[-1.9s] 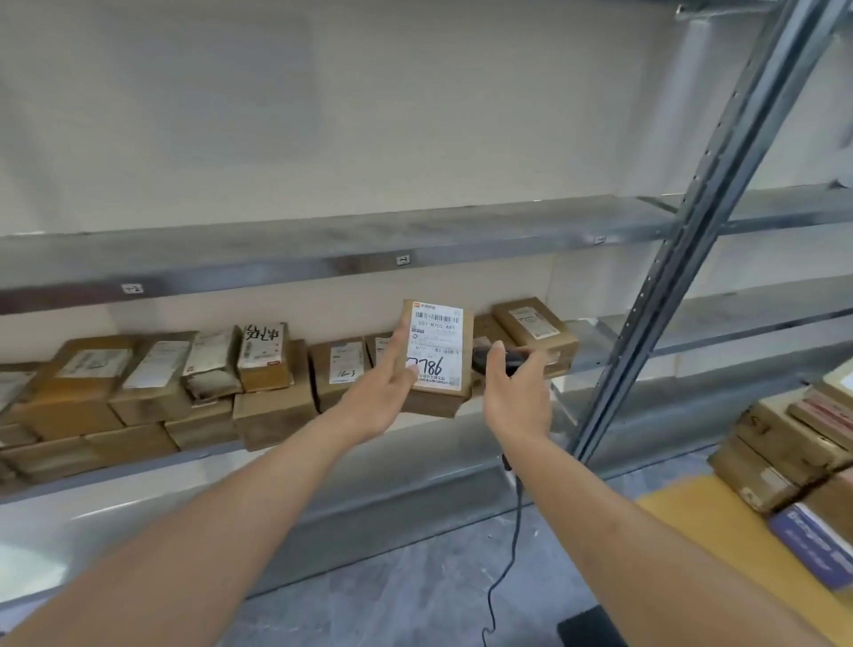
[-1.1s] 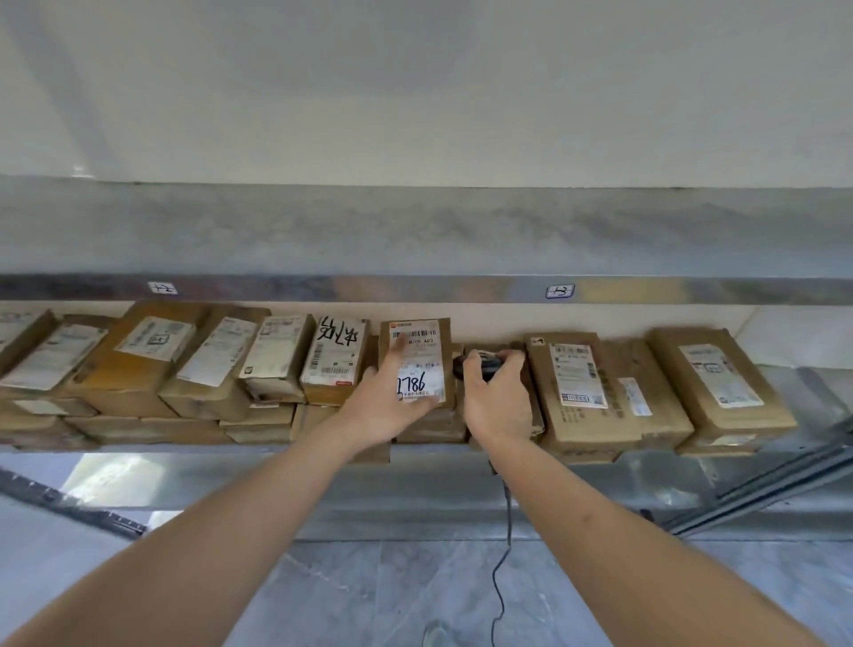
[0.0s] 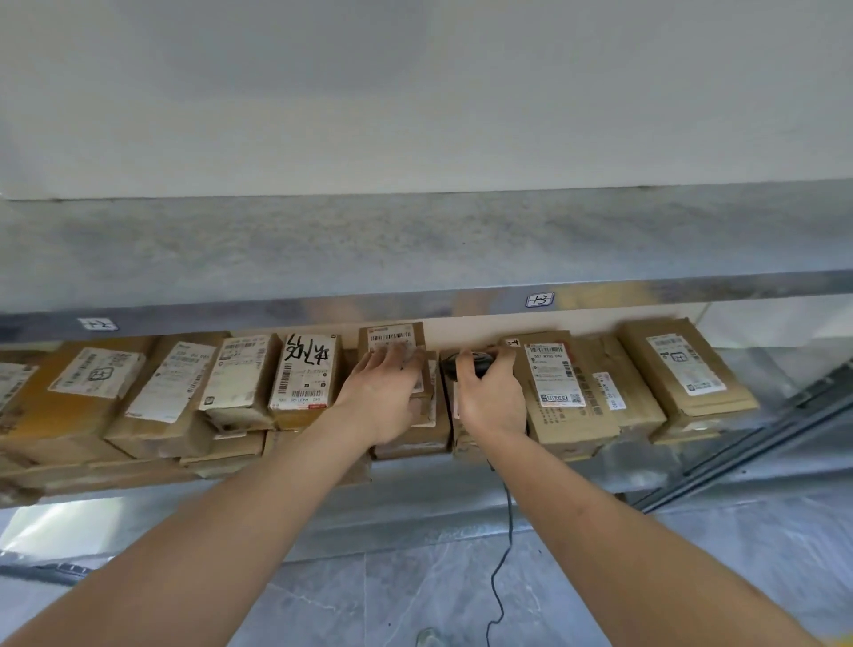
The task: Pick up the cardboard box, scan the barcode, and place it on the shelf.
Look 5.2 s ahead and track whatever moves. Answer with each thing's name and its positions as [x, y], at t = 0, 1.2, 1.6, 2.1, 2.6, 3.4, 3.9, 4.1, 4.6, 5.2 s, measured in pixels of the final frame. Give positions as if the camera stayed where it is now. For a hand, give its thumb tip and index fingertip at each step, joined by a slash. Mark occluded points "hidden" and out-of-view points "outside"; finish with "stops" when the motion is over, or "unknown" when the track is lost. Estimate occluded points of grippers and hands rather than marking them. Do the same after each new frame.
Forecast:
black barcode scanner: [476, 364] outside hidden outside outside outside outside outside outside hidden
left hand: [418, 400]/[422, 344] outside outside outside outside outside outside outside outside outside
right hand: [469, 352]/[493, 355] outside unknown

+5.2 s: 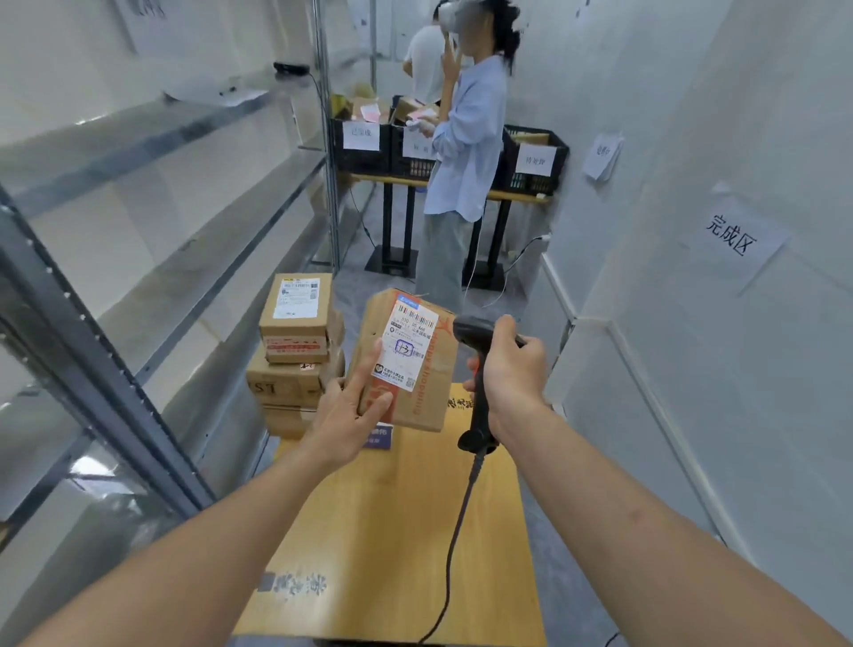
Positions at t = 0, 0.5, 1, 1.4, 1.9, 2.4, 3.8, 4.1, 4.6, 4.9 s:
black barcode scanner: [482, 350] [484, 395] [265, 494] outside outside outside outside outside [288, 480] [435, 421]
cardboard box with red tape: [407, 360] [361, 408] [121, 515] outside outside outside outside outside outside hidden
left hand: [391, 388]/[375, 339] [376, 480]/[328, 421] outside outside unknown
right hand: [506, 320]/[498, 337] [496, 367]/[499, 383] [235, 484]/[278, 468] outside outside outside outside outside [274, 466]/[301, 455] [434, 405]/[443, 404]

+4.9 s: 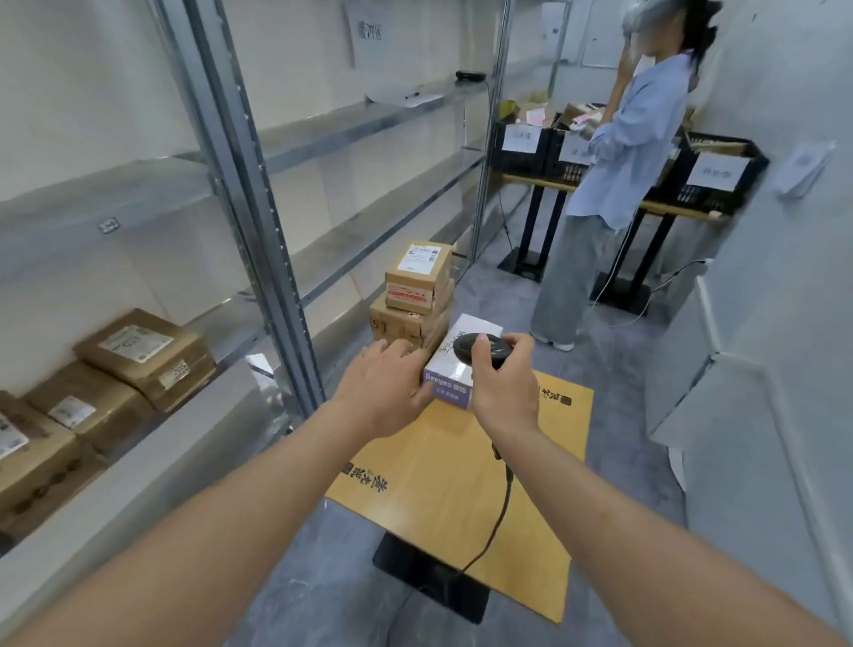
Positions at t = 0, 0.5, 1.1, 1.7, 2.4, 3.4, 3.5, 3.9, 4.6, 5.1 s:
black barcode scanner: [486, 351] [526, 341] [499, 358] [508, 374] [529, 387] [582, 335] [585, 319] [565, 276] [478, 281] [400, 276]
white and purple box: [460, 358] [460, 358] [468, 356] [478, 369] [494, 376] [528, 330] [529, 316] [507, 268] [431, 267] [319, 274]
left hand: [435, 381]/[421, 362] [474, 364]/[468, 349] [462, 366]/[461, 356] [471, 380]/[473, 369] [480, 377]/[473, 350] [524, 354]/[521, 315] [525, 343]/[522, 302] [496, 310]/[490, 260] [409, 330]/[386, 270] [322, 327]/[286, 277]
right hand: [487, 335]/[498, 343] [527, 326]/[536, 338] [500, 348]/[509, 358] [507, 364]/[517, 374] [525, 376]/[538, 388] [608, 317]/[598, 334] [613, 302]/[602, 319] [601, 256]/[590, 275] [504, 260]/[504, 279] [407, 248]/[421, 263]

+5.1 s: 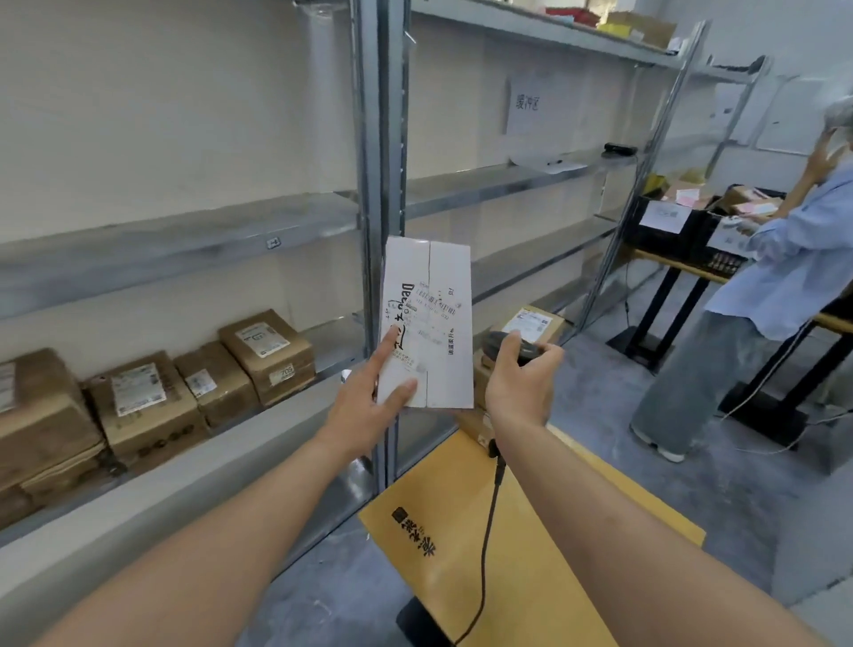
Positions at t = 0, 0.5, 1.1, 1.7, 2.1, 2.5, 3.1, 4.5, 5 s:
black barcode scanner: [507, 351] [422, 345] [395, 335] [395, 341] [391, 345] [390, 340] [388, 334] [379, 314] [529, 336]
white and purple box: [426, 323] [353, 331] [341, 332] [335, 337] [328, 334] [326, 328] [321, 332] [324, 339] [324, 339]
left hand: [418, 382]/[398, 326] [348, 360]/[324, 327] [336, 343]/[317, 326] [342, 344]/[317, 334] [350, 346]/[317, 335] [359, 345]/[361, 326] [349, 359]/[353, 329] [351, 328]/[358, 311] [477, 339]/[479, 322]
right hand: [521, 326]/[532, 343] [427, 332]/[438, 343] [389, 322]/[403, 336] [394, 331]/[402, 344] [390, 335]/[397, 347] [388, 330]/[396, 341] [388, 324]/[397, 334] [384, 300]/[396, 317] [544, 325]/[547, 342]

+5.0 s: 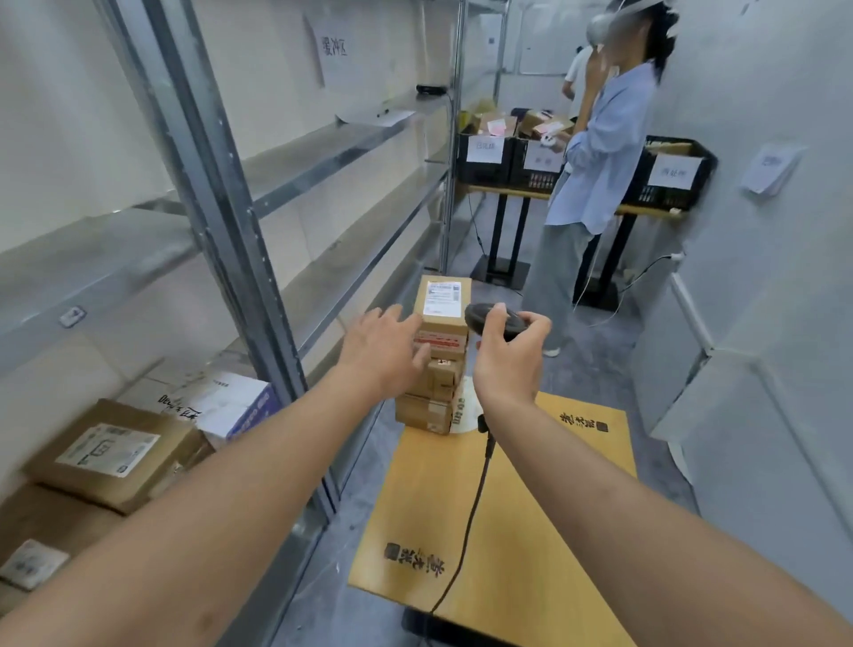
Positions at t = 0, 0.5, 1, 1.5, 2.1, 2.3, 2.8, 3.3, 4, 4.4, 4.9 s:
black barcode scanner: [493, 321] [520, 299] [502, 297] [488, 317] [492, 316] [491, 308] [492, 267] [513, 307] [283, 422] outside outside
cardboard box with yellow-cornered label: [443, 312] [443, 312] [444, 307] [441, 326] [445, 319] [444, 306] [454, 288] [434, 330] [216, 460] [9, 597] outside
left hand: [429, 343]/[417, 320] [467, 324]/[445, 310] [475, 316]/[418, 291] [458, 315]/[404, 304] [425, 308]/[418, 276] [427, 303]/[418, 264] [439, 299]/[430, 252] [447, 354]/[417, 301] [199, 533]/[125, 476] outside outside
right hand: [508, 306]/[512, 321] [528, 285]/[533, 298] [506, 285]/[511, 297] [490, 305]/[500, 316] [492, 304]/[502, 317] [496, 294]/[504, 308] [503, 248]/[509, 264] [528, 282]/[527, 295] [283, 388]/[302, 392] outside/[14, 576] outside/[20, 544]

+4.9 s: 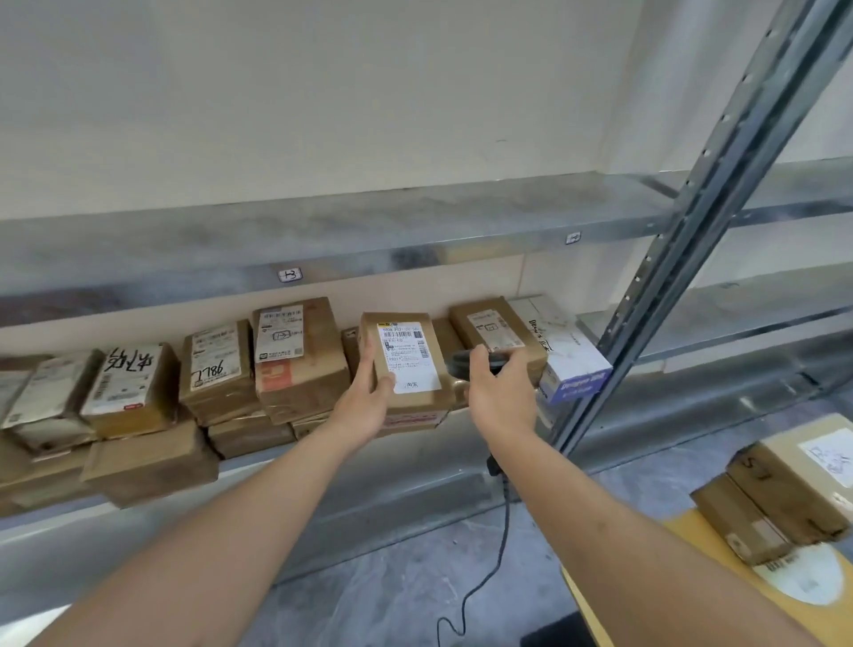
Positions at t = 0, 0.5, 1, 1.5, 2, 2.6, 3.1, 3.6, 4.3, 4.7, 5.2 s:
black barcode scanner: [477, 365] [449, 327] [440, 316] [457, 319] [577, 378] outside outside outside outside outside outside
cardboard box with yellow-cornered label: [405, 364] [376, 343] [363, 339] [371, 325] [376, 337] [376, 337] hidden hidden hidden hidden hidden
cardboard box with handwritten Chinese characters: [804, 478] [804, 478] [804, 478] [804, 478] [804, 478] [804, 478] [804, 478] outside [835, 471] outside outside
left hand: [390, 368]/[371, 326] [403, 346]/[388, 315] [395, 338]/[378, 321] [415, 336]/[404, 329] [525, 380]/[516, 357] outside/[850, 479] outside [846, 476]/[844, 453] [803, 450]/[803, 427] [834, 457]/[852, 416] outside
right hand: [484, 347]/[492, 356] [449, 310]/[459, 319] [442, 304]/[453, 313] [461, 301]/[472, 311] [595, 363]/[600, 379] outside outside outside outside outside outside

